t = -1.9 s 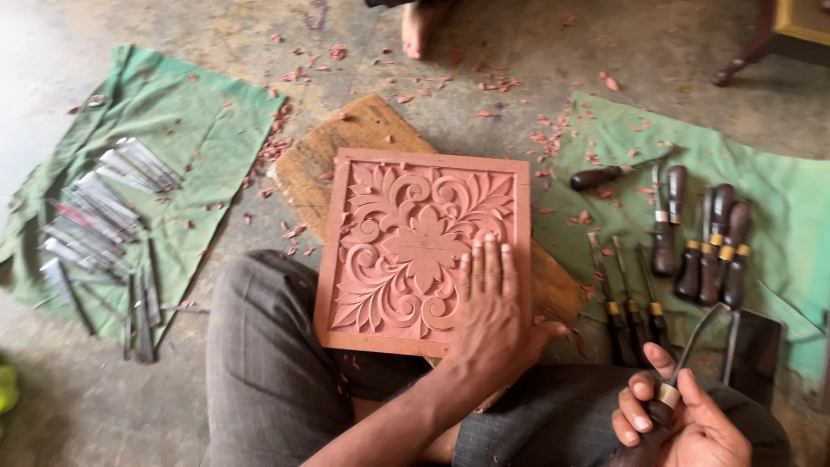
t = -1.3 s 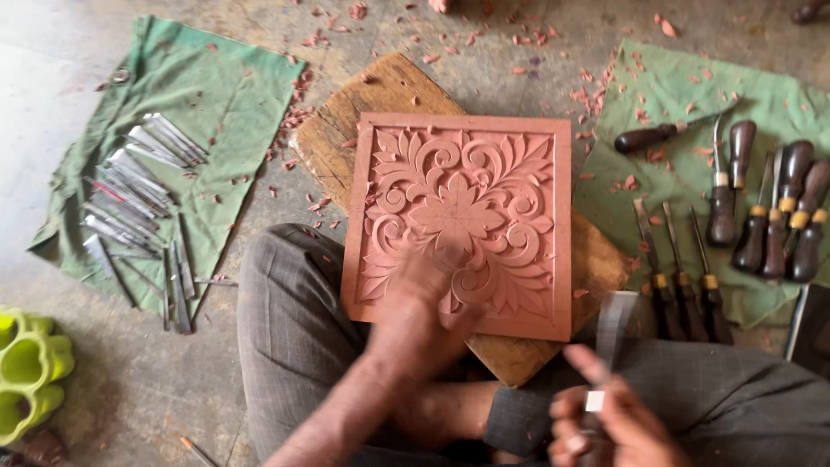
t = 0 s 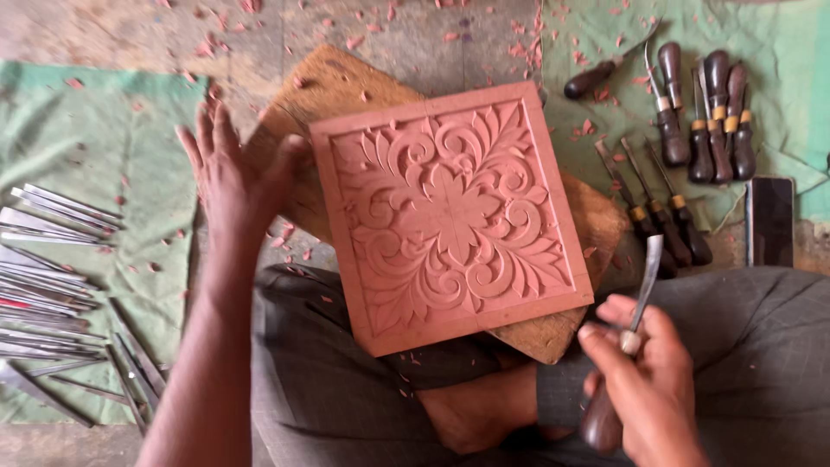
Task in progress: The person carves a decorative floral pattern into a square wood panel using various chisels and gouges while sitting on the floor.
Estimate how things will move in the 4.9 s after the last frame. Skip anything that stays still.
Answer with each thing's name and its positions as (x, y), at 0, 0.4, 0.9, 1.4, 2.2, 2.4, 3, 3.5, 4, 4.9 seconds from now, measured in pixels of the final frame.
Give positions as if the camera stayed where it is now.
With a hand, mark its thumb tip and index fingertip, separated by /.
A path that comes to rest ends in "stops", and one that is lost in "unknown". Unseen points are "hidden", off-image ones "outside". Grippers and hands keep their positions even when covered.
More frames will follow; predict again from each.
carved square wood panel: (450, 217) (451, 207) (465, 207) stops
worn wooden support board: (428, 208) (440, 202) (454, 207) (424, 210) stops
bent gouge with dark handle and silver ferrule: (629, 342) (611, 279) (630, 227) (694, 285) (731, 154) (735, 183) hidden hidden hidden hidden
straight chisel with dark handle and brass ferrule: (637, 213) (637, 213) (637, 213) (637, 213) (637, 213) (637, 213) (637, 213) (611, 196) (571, 171) (409, 211)
left hand: (302, 146)/(227, 104) (270, 124)/(251, 164) (273, 173)/(261, 211) (336, 268)/(315, 204) unknown
right hand: (589, 333)/(613, 300) (582, 280)/(593, 246) (597, 232)/(604, 206) (673, 247)/(658, 240) (718, 136)/(714, 123) (708, 174)/(706, 166) (698, 181)/(698, 169) (686, 175)/(693, 176) (608, 211)/(561, 169) outside/(60, 316)

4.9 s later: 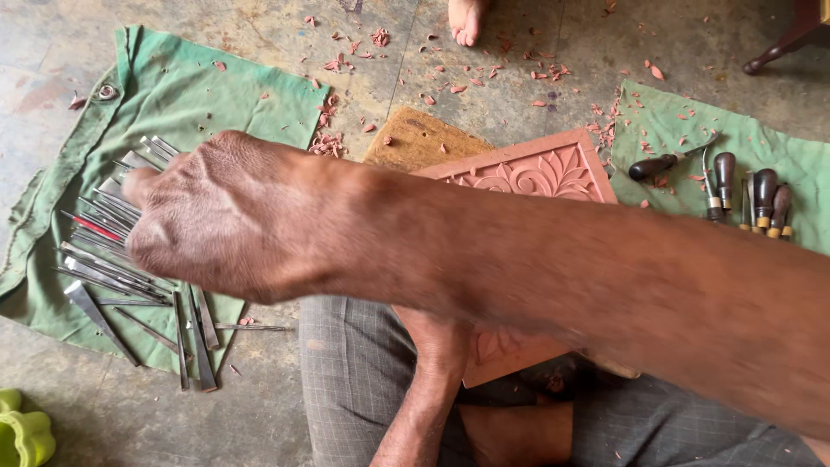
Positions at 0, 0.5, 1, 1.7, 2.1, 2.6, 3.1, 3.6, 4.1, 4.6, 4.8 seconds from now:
straight chisel with dark handle and brass ferrule: (474, 240) (402, 240) (406, 237) (414, 239) (417, 238) (422, 241) (426, 242) (431, 248) (404, 244) (409, 241) (413, 242)
right hand: (168, 235)/(211, 234) (181, 201)/(236, 178) (226, 211)/(310, 224) (216, 212)/(300, 231) (220, 190)/(307, 222) (231, 203)/(316, 225) (209, 169)/(292, 208) (232, 187)/(305, 211) (235, 211)/(268, 196) (228, 228)/(295, 219) (223, 213)/(302, 227)

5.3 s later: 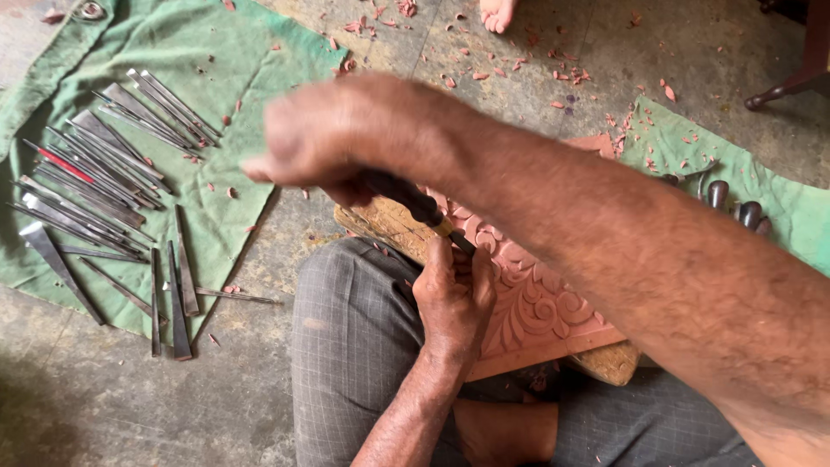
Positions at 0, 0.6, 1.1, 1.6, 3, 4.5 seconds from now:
straight chisel with dark handle and brass ferrule: (444, 227) (451, 229) (396, 241) (433, 230) (444, 229) (429, 231)
left hand: (485, 248)/(467, 244) (486, 250)/(453, 210) (460, 246)/(438, 239) (480, 249)/(464, 250) (488, 247)/(470, 245) (475, 248)/(457, 257)
right hand: (255, 157)/(336, 200) (266, 148)/(350, 194) (230, 132)/(319, 140) (180, 166)/(276, 167) (269, 162)/(346, 190) (232, 169)/(316, 206)

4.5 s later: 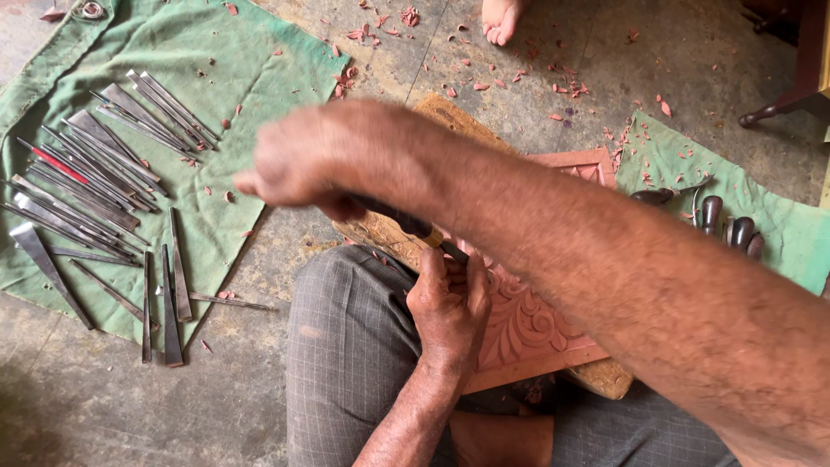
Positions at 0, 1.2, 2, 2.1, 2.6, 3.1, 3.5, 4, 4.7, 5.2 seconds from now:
bent gouge with dark handle and silver ferrule: hidden hidden hidden hidden hidden hidden (708, 354) hidden hidden (652, 351)
straight chisel with dark handle and brass ferrule: (433, 237) (451, 236) (457, 238) (462, 238) (463, 238) (604, 344) (739, 417) (694, 303) (666, 311) (646, 316)
left hand: (478, 255)/(460, 263) (483, 254)/(446, 214) (487, 253)/(445, 206) (487, 254)/(443, 206) (490, 259)/(463, 214) (541, 336)/(539, 330) (552, 350)/(558, 287) (374, 320)/(317, 261) (410, 333)/(374, 297) (402, 409)/(377, 432)
right hand: (237, 172)/(321, 210) (273, 163)/(352, 200) (288, 150)/(359, 195) (294, 155)/(366, 199) (310, 163)/(386, 203) (633, 344)/(621, 306) (717, 407)/(702, 386) (698, 269)/(690, 268) (620, 307)/(639, 305) (649, 348)/(652, 340)

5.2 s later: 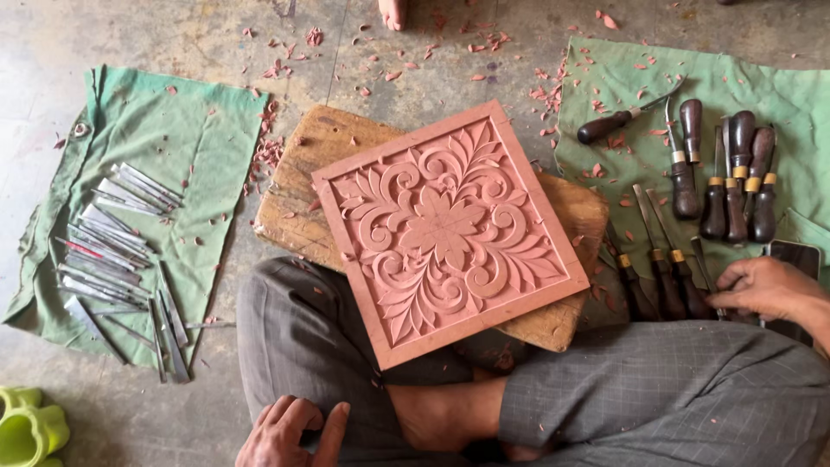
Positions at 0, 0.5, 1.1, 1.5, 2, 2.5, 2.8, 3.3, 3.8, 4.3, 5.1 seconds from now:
carved square wood panel: (447, 230) (439, 251) (428, 241) stops
bent gouge with dark handle and silver ferrule: (720, 306) (772, 313) (680, 379) (496, 406) (469, 397) (461, 389) (462, 389) (456, 389) (462, 389) (471, 355) (445, 384)
left hand: (342, 405)/(314, 428) (384, 354)/(372, 368) (392, 336)/(386, 362) (430, 325)/(394, 296) (479, 349)/(428, 207) (473, 343)/(433, 204) (472, 345)/(435, 204) (474, 345)/(434, 207) (478, 339)/(435, 210) (483, 304)/(427, 201) (466, 340)/(430, 210)
right hand: (711, 303)/(721, 291) (715, 312)/(725, 313) (703, 346)/(682, 338) (507, 385)/(485, 381) (470, 382)/(483, 358) (459, 373)/(476, 353) (464, 375)/(477, 353) (456, 371)/(473, 352) (453, 377)/(475, 360) (457, 346)/(480, 296) (435, 366)/(469, 347)

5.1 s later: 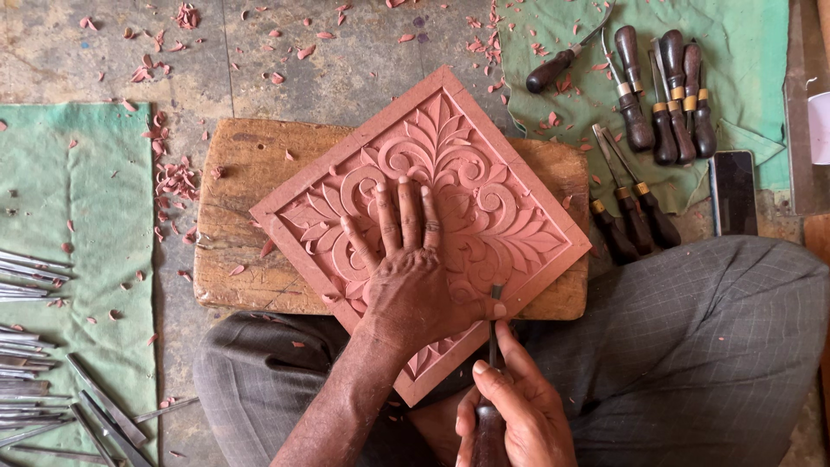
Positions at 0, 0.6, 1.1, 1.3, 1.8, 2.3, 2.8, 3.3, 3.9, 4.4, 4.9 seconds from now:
bent gouge with dark handle and silver ferrule: (494, 370) (490, 365) (523, 344) (522, 373) (488, 368) (489, 362) (529, 365) (499, 374) (480, 367) (539, 353) (537, 360)
left hand: (501, 318)/(419, 189) (495, 314)/(418, 185) (507, 274)/(410, 182) (514, 294)/(410, 183) (502, 309)/(415, 186) (502, 300)/(414, 187) (514, 291)/(410, 186) (507, 310)/(407, 184) (500, 301)/(404, 188) (512, 280)/(400, 187) (505, 325)/(400, 191)
right hand: (482, 357)/(496, 318) (480, 351)/(491, 328) (505, 355)/(506, 275) (501, 385)/(508, 314) (469, 358)/(492, 314) (475, 348)/(486, 304) (509, 371)/(503, 295) (481, 372)/(501, 312) (469, 346)/(489, 297) (526, 364)/(506, 288) (516, 358)/(527, 293)

